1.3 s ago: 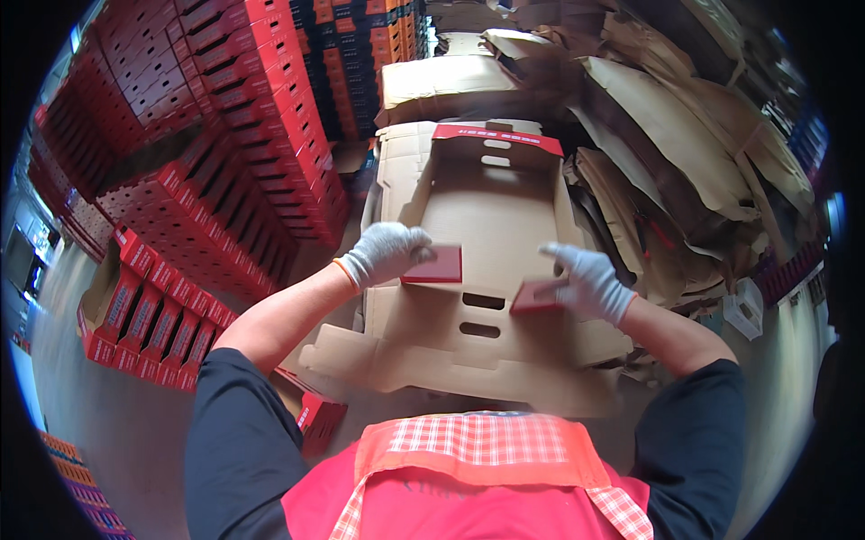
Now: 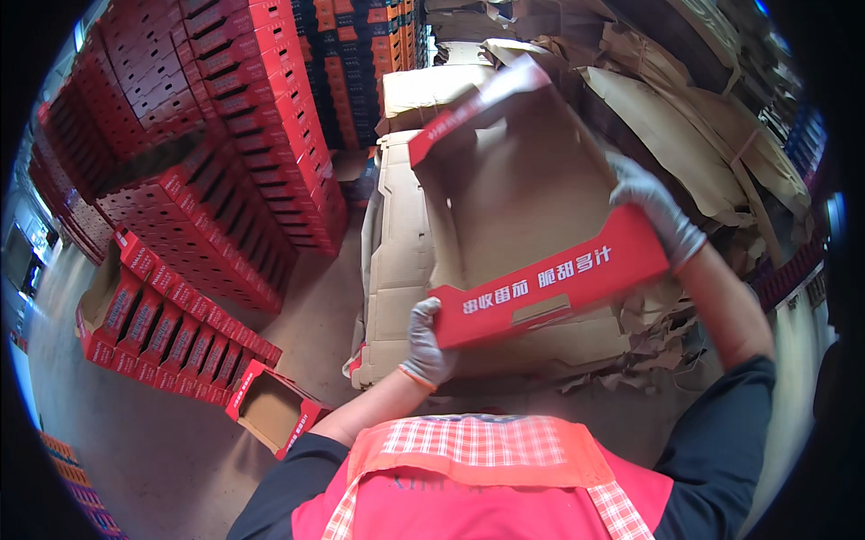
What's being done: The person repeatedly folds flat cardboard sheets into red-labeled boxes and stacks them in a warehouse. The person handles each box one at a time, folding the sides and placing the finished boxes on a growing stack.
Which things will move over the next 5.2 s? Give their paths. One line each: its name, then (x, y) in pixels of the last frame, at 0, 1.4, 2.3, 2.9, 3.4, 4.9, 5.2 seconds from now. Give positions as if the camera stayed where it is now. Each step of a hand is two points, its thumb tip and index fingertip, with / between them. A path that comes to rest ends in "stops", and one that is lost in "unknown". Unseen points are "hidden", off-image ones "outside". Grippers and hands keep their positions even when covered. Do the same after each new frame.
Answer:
red cardboard tomato box: (527, 209) (424, 244) (503, 221) (557, 163) (537, 154) (270, 406) (274, 406)
left hand: (433, 306)/(447, 286) (571, 284)/(533, 191) (487, 323)/(493, 229) (636, 296)/(558, 176) (591, 315)/(557, 223) (348, 446)/(335, 433) (344, 444)/(338, 437)
right hand: (610, 192)/(581, 162) (528, 170)/(540, 183) (536, 281)/(532, 285) (584, 208)/(596, 194) (438, 223)/(413, 175) (303, 428)/(285, 417) (313, 422)/(302, 418)

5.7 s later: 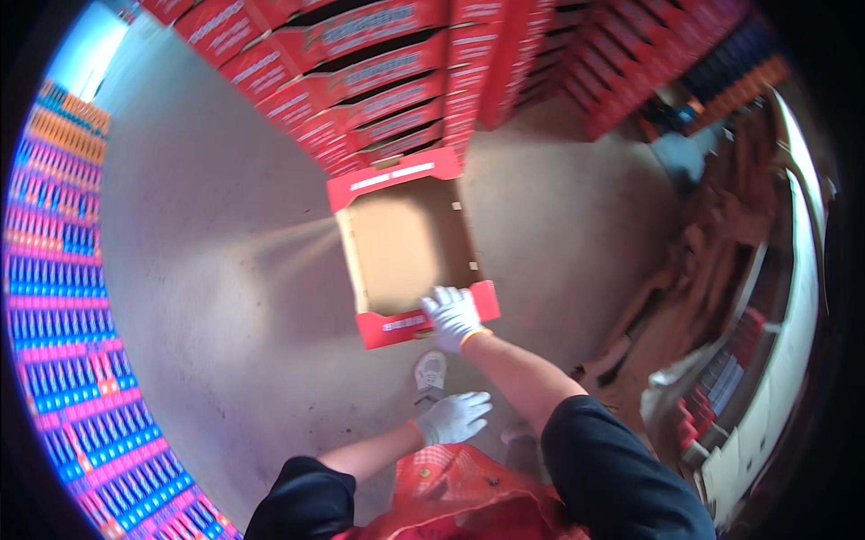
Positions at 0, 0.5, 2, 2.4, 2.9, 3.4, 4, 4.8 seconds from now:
red cardboard tomato box: (793, 382) (793, 382) (785, 414) hidden (789, 414) hidden hidden hidden
left hand: (479, 418)/(482, 407) (641, 382)/(654, 332) (746, 368)/(763, 372) (711, 516)/(717, 490) (776, 396)/(785, 354) (741, 452)/(743, 450) unknown
right hand: (433, 331)/(426, 303) (673, 528)/(682, 499) (738, 479)/(746, 472) unknown

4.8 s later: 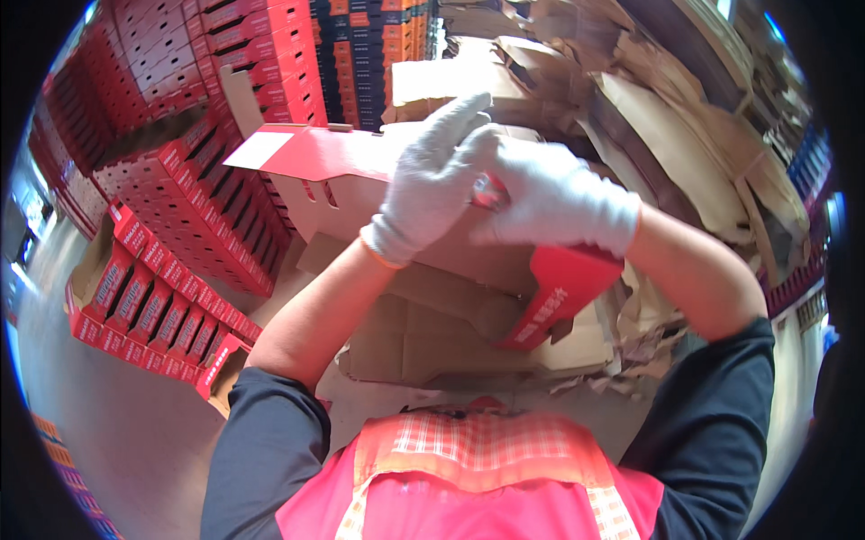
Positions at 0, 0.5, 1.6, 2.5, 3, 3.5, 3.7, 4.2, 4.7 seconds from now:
red cardboard tomato box: (453, 243) (451, 224) (510, 168) (472, 250) (501, 289) (494, 246) (500, 237) (469, 236) (441, 224)
left hand: (496, 140)/(481, 96) (455, 338)/(439, 224) (578, 314)/(514, 210) (359, 300)/(391, 283) (377, 440)/(432, 366) (407, 263)/(397, 236) (411, 265)/(404, 243) (523, 360)/(525, 337) (576, 249)/(524, 188)
right hand: (483, 211)/(473, 158) (528, 257)/(525, 265) (444, 182)/(435, 153) (541, 348)/(522, 320) (581, 411)/(557, 363) (559, 276)/(570, 247) (571, 255)/(563, 249) (503, 176)/(505, 145) (592, 149)/(597, 160)

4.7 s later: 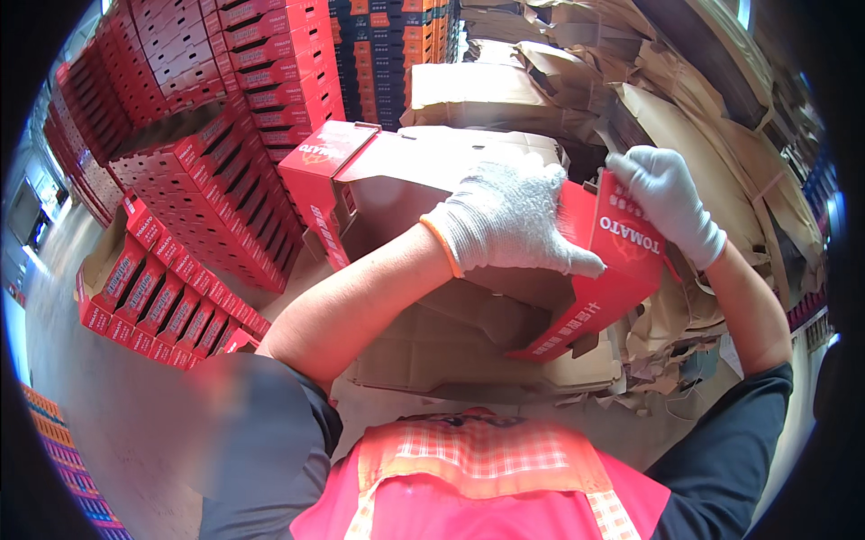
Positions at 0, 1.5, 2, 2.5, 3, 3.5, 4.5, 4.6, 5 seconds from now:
red cardboard tomato box: (453, 236) (609, 199) (572, 184) (442, 242) (227, 338) (231, 383) (239, 367) stops
red cardboard tomato box: (453, 358) (453, 358) (453, 358) (453, 358) (453, 358) (453, 358) (453, 358) (453, 358) (547, 222)
left hand: (588, 270)/(538, 204) (651, 327)/(663, 221) (640, 346)/(604, 237) (372, 362)/(344, 330) (325, 443)/(314, 435) (322, 424)/(316, 425) (349, 324)/(333, 293) (383, 274)/(344, 240) (368, 233)/(361, 232)
right hand: (610, 165)/(615, 177) (661, 207)/(661, 173) (546, 235)/(549, 215) (475, 362)/(461, 283) (329, 392)/(282, 360) (286, 414)/(264, 401) (474, 295)/(472, 292) (556, 259)/(564, 252) (579, 267)/(601, 245)

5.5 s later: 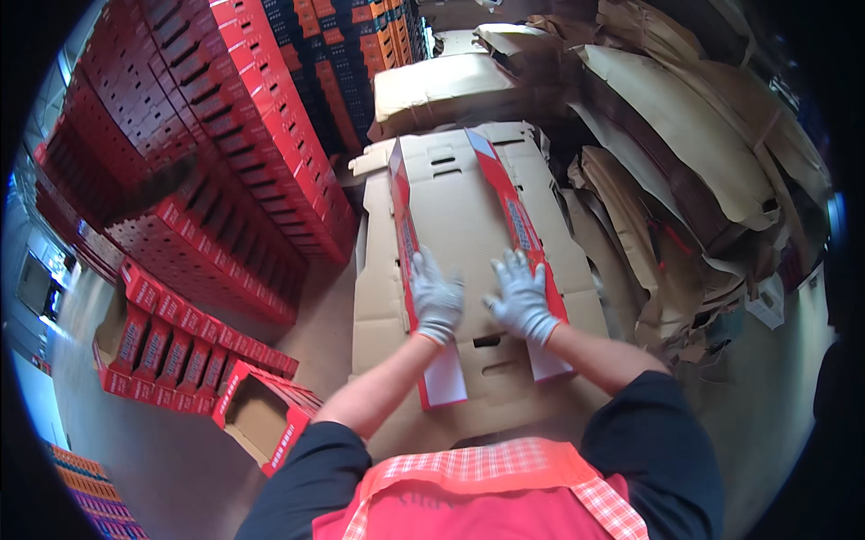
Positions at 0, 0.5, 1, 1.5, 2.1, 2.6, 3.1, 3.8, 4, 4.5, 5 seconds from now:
red cardboard tomato box: (466, 256) (470, 260) (474, 324) (473, 254) (383, 288) (385, 280) (376, 281) (472, 223) (478, 205) (466, 189) (449, 233)
left hand: (433, 269)/(412, 238) (404, 297)/(405, 279) (427, 453)/(427, 422) (393, 308)/(387, 286) (481, 395)/(473, 354) (530, 280)/(467, 210) (483, 220)/(411, 119) (477, 358)/(471, 268) (588, 335)/(576, 205) (599, 333)/(543, 231) (529, 378)/(472, 284)
right hand: (486, 301)/(500, 260) (566, 284)/(574, 267) (583, 418)/(578, 407) (563, 260)/(557, 243) (422, 178)/(433, 141) (530, 143)/(552, 158) (438, 184)/(453, 165) (534, 254)/(528, 256) (633, 150)/(617, 130) (481, 232)/(487, 215) (390, 180)/(403, 175)

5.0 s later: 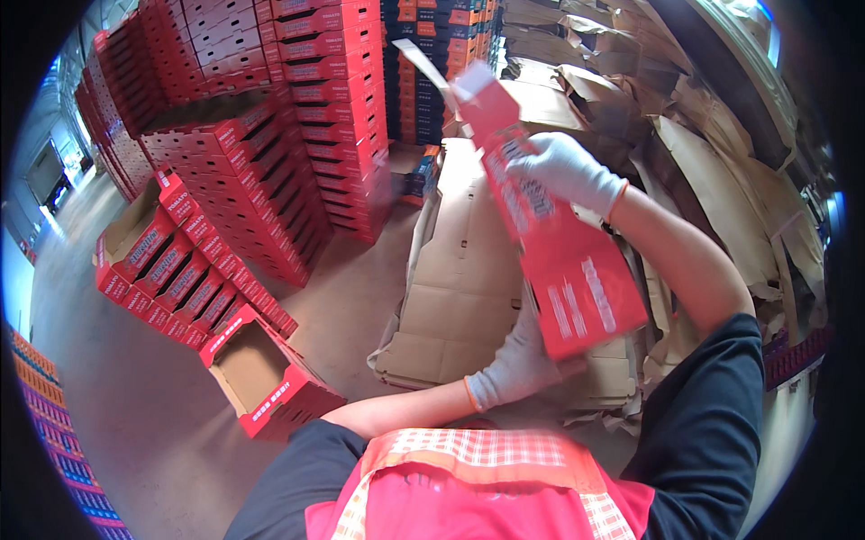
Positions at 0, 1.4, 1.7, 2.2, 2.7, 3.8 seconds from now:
red cardboard tomato box: (547, 229) (535, 299) (533, 283) (548, 253) (524, 255) (536, 247)
left hand: (584, 363)/(549, 278) (420, 352)/(447, 332) (440, 295)/(443, 271) (538, 365)/(546, 375) (635, 292)/(591, 224) (403, 329)/(389, 196)
right hand: (511, 171)/(516, 171) (601, 393)/(595, 350) (599, 318)/(593, 297) (603, 249)/(590, 200) (654, 194)/(662, 180) (627, 225)/(618, 218)

